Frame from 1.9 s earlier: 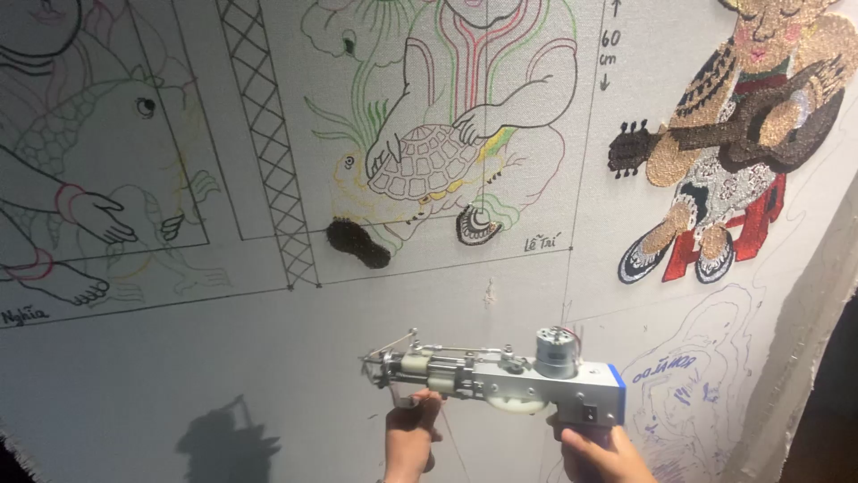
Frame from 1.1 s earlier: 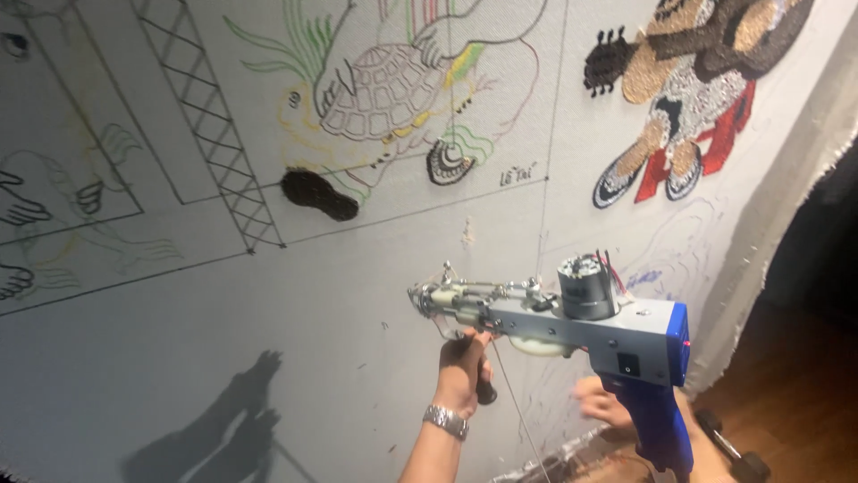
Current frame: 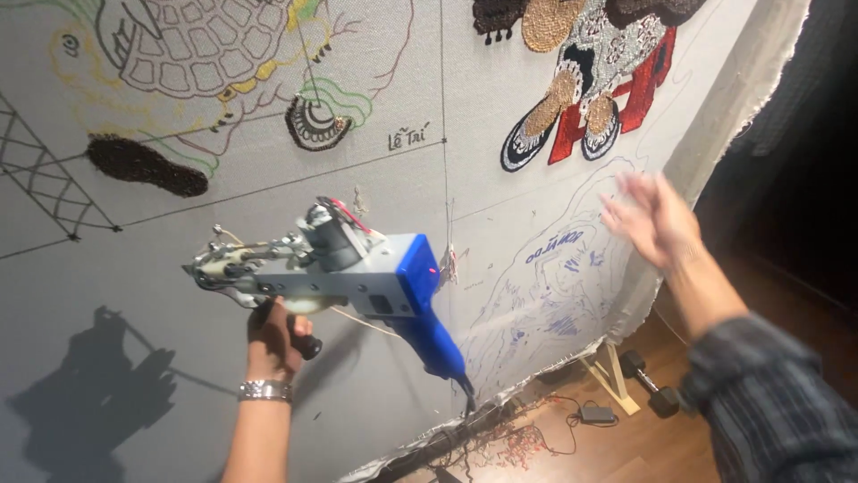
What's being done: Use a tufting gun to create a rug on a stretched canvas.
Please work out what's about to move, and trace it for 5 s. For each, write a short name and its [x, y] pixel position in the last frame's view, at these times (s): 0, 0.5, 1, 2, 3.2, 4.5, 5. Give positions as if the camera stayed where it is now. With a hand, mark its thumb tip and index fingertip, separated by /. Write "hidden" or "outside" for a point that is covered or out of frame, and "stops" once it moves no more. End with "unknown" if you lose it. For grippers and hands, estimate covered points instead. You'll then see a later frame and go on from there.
silver and blue tufting gun: [338, 282] [369, 286] [388, 254] [473, 236] [515, 196] [511, 187] [510, 183]
beige yarn strand: [516, 322] [490, 255] [345, 350] [393, 330] [419, 260] stops
left hand: [283, 299]/[288, 306] [304, 306]/[300, 313] [317, 281]/[322, 280] [389, 256]/[396, 261] [427, 196]/[428, 197] [423, 189]/[426, 191] [421, 188]/[424, 189]
right hand: [660, 174]/[627, 178] [477, 211]/[465, 206] [476, 280]/[440, 268] [505, 266]/[487, 282] [531, 238]/[516, 251] [524, 224]/[511, 243] [527, 221]/[511, 240]

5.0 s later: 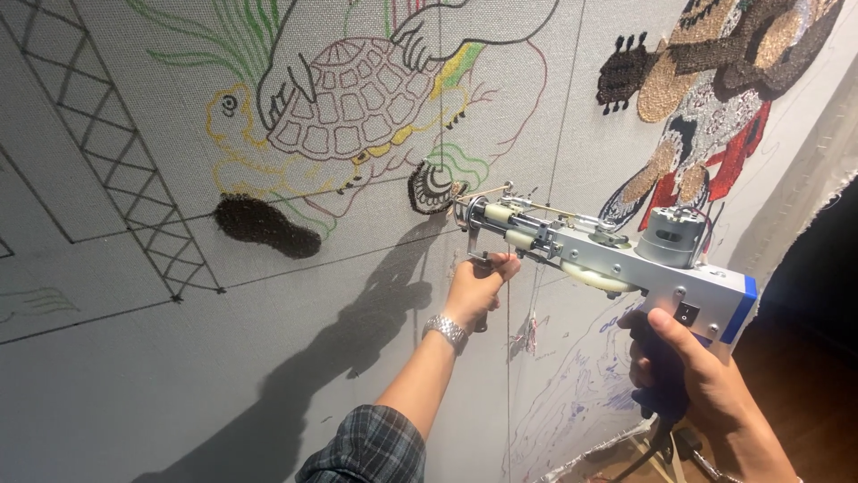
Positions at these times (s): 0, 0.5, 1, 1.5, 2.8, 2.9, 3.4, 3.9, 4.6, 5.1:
silver and blue tufting gun: [625, 268] [619, 265] [609, 259] [609, 259] [619, 263] [614, 261] [577, 260] [563, 259] [567, 258] [574, 256]
beige yarn strand: [509, 335] [507, 334] [503, 328] [503, 328] [508, 334] [507, 333] [491, 327] [483, 321] [492, 318] [485, 316]
left hand: [517, 264]/[515, 263] [516, 262]/[513, 262] [507, 256]/[509, 265] [509, 262]/[509, 271] [515, 262]/[512, 269] [513, 260]/[510, 268] [495, 249]/[493, 258] [481, 241]/[481, 247] [484, 238]/[482, 249] [486, 233]/[480, 242]
right hand: [657, 315]/[628, 330] [650, 313]/[625, 328] [631, 309]/[613, 322] [630, 307]/[612, 322] [649, 308]/[625, 326] [640, 308]/[620, 324] [583, 308]/[592, 323] [563, 304]/[571, 319] [564, 301]/[563, 310] [570, 297]/[571, 310]

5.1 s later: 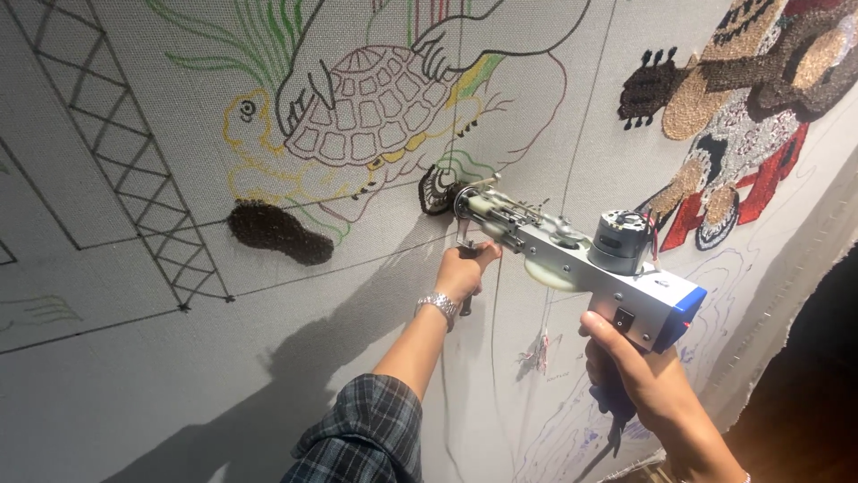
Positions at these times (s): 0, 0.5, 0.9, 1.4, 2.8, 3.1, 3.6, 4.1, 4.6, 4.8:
silver and blue tufting gun: [593, 275] [616, 282] [660, 302] [662, 304] [658, 292] [657, 291] [660, 290] [656, 293] stops
beige yarn strand: [496, 331] [513, 335] [526, 358] [523, 359] [537, 343] [537, 344] [540, 343] [534, 344] stops
left hand: [501, 246]/[494, 255] [512, 265]/[510, 258] [545, 289]/[545, 292] [532, 294]/[529, 293] [459, 210]/[453, 213] [471, 232]/[455, 236] [466, 230]/[460, 233] [453, 212]/[448, 214] [461, 210]/[454, 203] [459, 207]/[455, 202]
right hand: [589, 319]/[589, 332] [624, 329]/[604, 330] [691, 363]/[658, 355] [690, 360]/[665, 359] [689, 349]/[648, 352] [688, 347]/[651, 350] [694, 347]/[654, 350] [690, 349]/[647, 351] [689, 356]/[649, 356] [688, 356]/[650, 356]

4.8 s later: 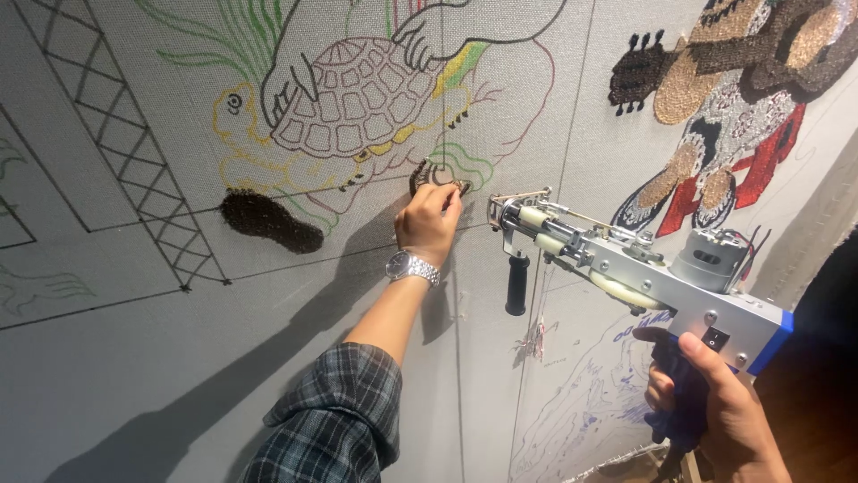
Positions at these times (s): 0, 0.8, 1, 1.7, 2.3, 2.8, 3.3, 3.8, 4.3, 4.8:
beige yarn strand: [532, 333] [530, 331] [530, 331] [516, 329] [515, 332] [512, 341] [511, 341] [514, 344] [518, 348] [507, 355]
left hand: [457, 195]/[454, 190] [461, 204]/[448, 198] [453, 198]/[448, 195] [458, 209]/[453, 214] [458, 218]/[451, 221] [450, 267]/[447, 255] [458, 306]/[458, 288] [471, 339]/[459, 318] [454, 312]/[455, 314] [467, 352]/[446, 340]
right hand: [686, 340]/[650, 341] [687, 336]/[649, 342] [688, 336]/[644, 338] [681, 334]/[641, 338] [680, 327]/[636, 332] [679, 332]/[640, 336] [685, 335]/[648, 337] [684, 339]/[655, 339] [695, 350]/[675, 347] [683, 347]/[648, 348]

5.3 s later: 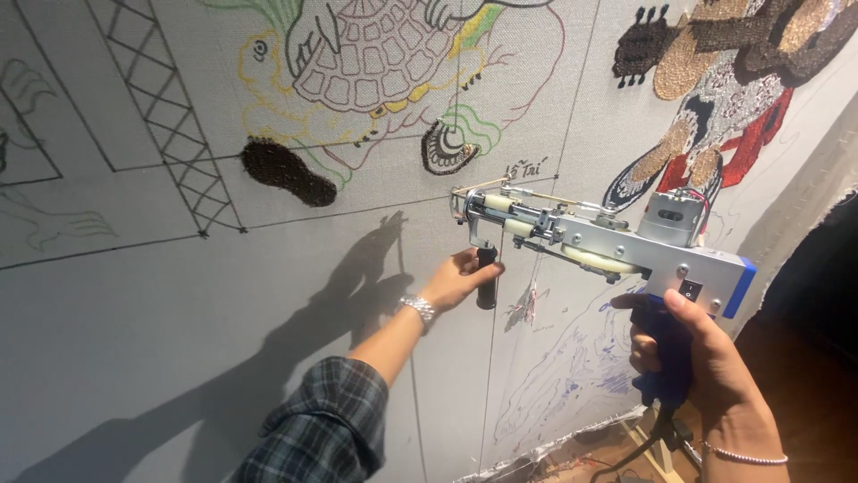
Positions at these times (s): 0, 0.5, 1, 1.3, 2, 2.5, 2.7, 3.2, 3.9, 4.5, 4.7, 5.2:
silver and blue tufting gun: [627, 250] [637, 247] [643, 229] [638, 226] [617, 217] [586, 211] [581, 215] [585, 212] [599, 210] [660, 233] [661, 233] [635, 227]
beige yarn strand: [492, 325] [496, 326] [505, 314] [505, 312] [495, 308] [483, 294] [480, 293] [481, 288] [488, 286] [531, 304] [529, 304] [514, 303]
left hand: [497, 271]/[496, 257] [521, 243]/[515, 260] [534, 231]/[526, 239] [532, 226]/[523, 236] [521, 219]/[513, 229] [503, 208]/[495, 218] [498, 205]/[497, 216] [500, 200]/[499, 211] [503, 198]/[506, 208] [545, 232]/[544, 237] [546, 234]/[541, 240] [532, 232]/[528, 241]
right hand: [671, 295]/[624, 307] [671, 291]/[637, 306] [676, 272]/[634, 288] [667, 265]/[630, 283] [637, 254]/[608, 271] [584, 249]/[578, 263] [576, 253]/[578, 267] [580, 253]/[580, 269] [601, 248]/[586, 263] [692, 281]/[648, 290] [692, 280]/[648, 291] [664, 268]/[624, 283]

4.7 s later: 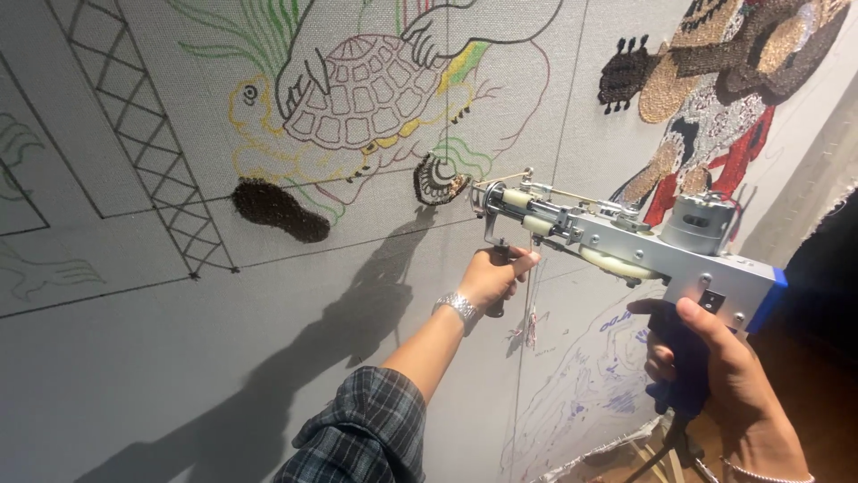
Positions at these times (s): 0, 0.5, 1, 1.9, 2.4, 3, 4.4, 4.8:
silver and blue tufting gun: [650, 255] [625, 249] [619, 246] [583, 234] [612, 231] [657, 255] [604, 333] [616, 356]
beige yarn strand: [524, 329] [508, 329] [505, 326] [471, 321] [517, 318] [537, 323] outside outside
left hand: [537, 258]/[533, 263] [523, 256]/[520, 264] [520, 253]/[516, 260] [494, 227]/[488, 235] [514, 235]/[509, 238] [542, 253]/[539, 252] unknown
right hand: [684, 303]/[642, 314] [655, 292]/[617, 306] [649, 291]/[614, 308] [588, 270]/[576, 295] [634, 275]/[597, 292] [695, 306]/[650, 318] [679, 426]/[684, 403] [690, 447]/[701, 430]

